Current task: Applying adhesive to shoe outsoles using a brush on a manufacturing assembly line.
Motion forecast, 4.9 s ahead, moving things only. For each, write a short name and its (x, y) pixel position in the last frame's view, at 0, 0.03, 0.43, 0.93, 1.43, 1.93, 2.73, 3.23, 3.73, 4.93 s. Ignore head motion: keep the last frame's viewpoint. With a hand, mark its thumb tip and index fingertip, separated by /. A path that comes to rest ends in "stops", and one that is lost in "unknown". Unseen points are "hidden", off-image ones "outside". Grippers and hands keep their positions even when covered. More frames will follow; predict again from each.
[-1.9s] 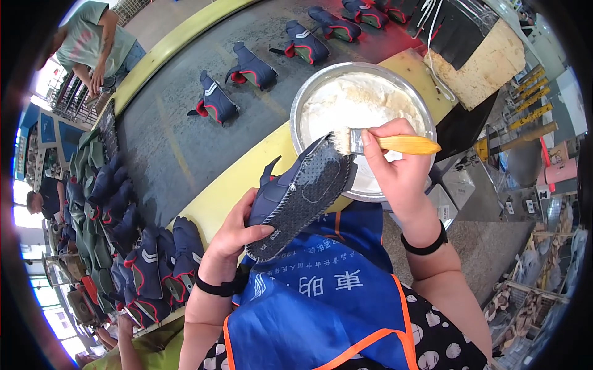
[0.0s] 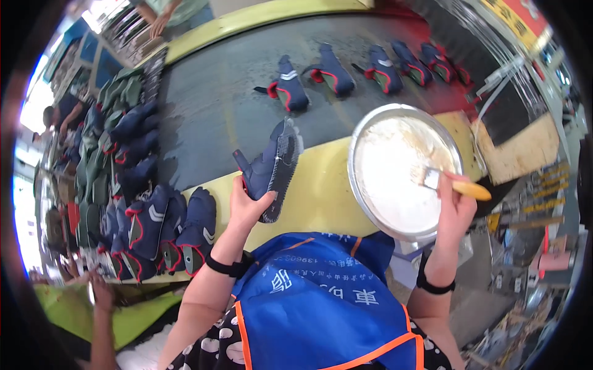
yellow-handled glue brush: (451, 184) (451, 183) (448, 183) (452, 193) (448, 187) (436, 175) (433, 185) (453, 181) (401, 229) (424, 182)
navy shoe with red trim: (273, 171) (269, 172) (261, 177) (245, 95) (263, 92) stops
navy shoe with white stripes: (196, 228) (196, 228) (196, 228) (196, 228) (196, 228) (197, 226) (261, 192) (303, 194) (354, 210) (340, 203)
left hand: (274, 195)/(256, 178) (271, 194)/(252, 178) (267, 217)/(241, 200) (261, 113)/(243, 117) (272, 167)/(266, 161) (212, 242)/(187, 235) (264, 228)/(239, 184) (275, 218)/(280, 186) (331, 229)/(339, 190) (313, 238)/(317, 185)
right hand: (440, 178)/(442, 173) (440, 180)/(442, 175) (444, 178)/(443, 176) (446, 188)/(448, 185) (444, 183)/(443, 181) (436, 169)/(431, 172) (425, 183)/(432, 181) (440, 177)/(446, 174) (395, 233)/(395, 224) (415, 172)/(422, 183)

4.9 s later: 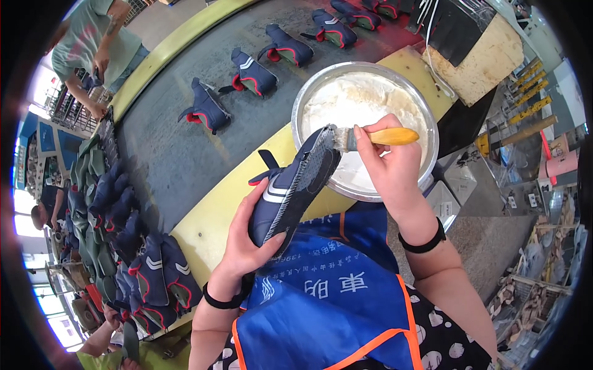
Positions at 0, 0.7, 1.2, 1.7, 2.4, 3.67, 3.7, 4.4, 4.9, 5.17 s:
yellow-handled glue brush: (372, 138) (371, 123) (337, 180) (315, 181) (427, 121) (426, 107) (424, 106) (422, 119) (424, 116) (412, 117)
navy shoe with white stripes: (293, 192) (294, 186) (283, 177) (282, 202) (185, 154) (203, 116) stops
navy shoe with red trim: hidden hidden hidden hidden (113, 224) (107, 225) (105, 226) (217, 205) (213, 215) (211, 210)
left hand: (282, 236)/(267, 183) (286, 230)/(265, 175) (270, 220)/(255, 172) (251, 235)/(265, 190) (187, 161)/(172, 162) (109, 213)/(112, 211) (107, 210)/(110, 208) (220, 222)/(214, 206) (243, 205)/(205, 188) (247, 216)/(220, 187)
right hand: (357, 132)/(371, 139) (355, 117)/(370, 126) (318, 181)/(331, 187) (306, 188)/(299, 174) (425, 121)/(422, 117) (406, 103)/(415, 101) (404, 103)/(413, 100) (412, 113)/(417, 105) (412, 112)/(417, 107) (399, 114)/(402, 111)

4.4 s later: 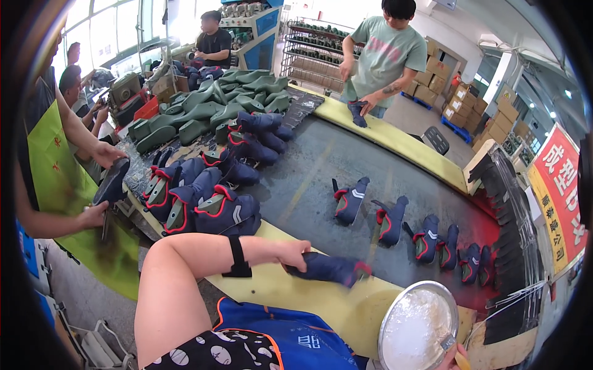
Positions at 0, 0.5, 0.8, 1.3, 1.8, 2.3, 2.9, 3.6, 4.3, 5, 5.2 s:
yellow-handled glue brush: (454, 351) (455, 351) (451, 347) (451, 355) (439, 352) (441, 348) (420, 351) (435, 347) (411, 350) (435, 339) (430, 344)
navy shoe with red trim: (326, 268) (314, 267) (320, 265) (331, 270) (356, 294) (399, 327) (402, 334) (395, 333) (403, 323) (398, 327) (397, 319)
left hand: (302, 270)/(309, 258) (326, 284)/(322, 245) (318, 291)/(334, 261) (311, 287)/(306, 256) (315, 294)/(323, 290) (359, 320)/(360, 318) (369, 327)/(363, 325) (354, 327)/(357, 319) (361, 323)/(363, 309) (353, 324)/(359, 307) (352, 316)/(356, 305)
right hand: (455, 345)/(459, 344) (454, 345)/(457, 345) (449, 341)/(450, 341) (453, 350)/(447, 351) (437, 347)/(442, 345) (433, 342)/(438, 341) (415, 350)/(420, 345) (432, 337)/(435, 341) (413, 339)/(410, 347) (433, 331)/(436, 333) (427, 336)/(428, 340)

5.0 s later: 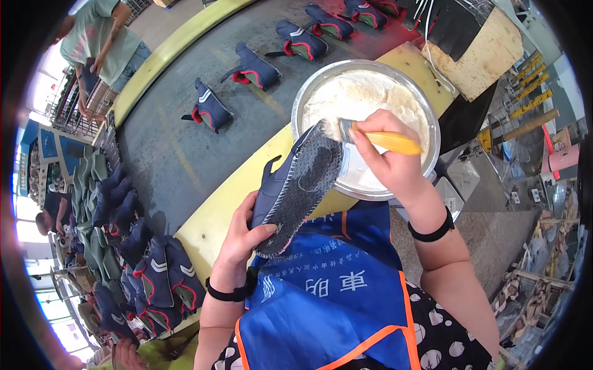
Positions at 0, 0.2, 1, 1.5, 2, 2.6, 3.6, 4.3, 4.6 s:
yellow-handled glue brush: (371, 137) (380, 139) (363, 163) (405, 145) (404, 140) (406, 135) (397, 112) (410, 122) (423, 127)
navy shoe with red trim: (296, 190) (288, 185) (237, 167) (180, 132) (178, 129) (187, 127) (199, 121) stops
navy shoe with white stripes: hidden hidden (182, 246) (182, 246) (182, 246) (182, 246) (199, 259) (214, 230) (224, 226)
left hand: (274, 226)/(275, 192) (263, 224)/(272, 194) (217, 195)/(239, 179) (188, 135)/(179, 135) (202, 131)/(180, 132) (205, 138)/(188, 132) (241, 255)/(209, 253) (260, 237)/(223, 208) (259, 232)/(229, 205)
right hand: (354, 132)/(362, 130) (365, 136)/(372, 139) (355, 157)/(365, 157) (401, 138)/(408, 140) (400, 133)/(407, 135) (404, 128)/(409, 130) (401, 105)/(393, 94) (406, 115)/(400, 107) (417, 121)/(413, 111)

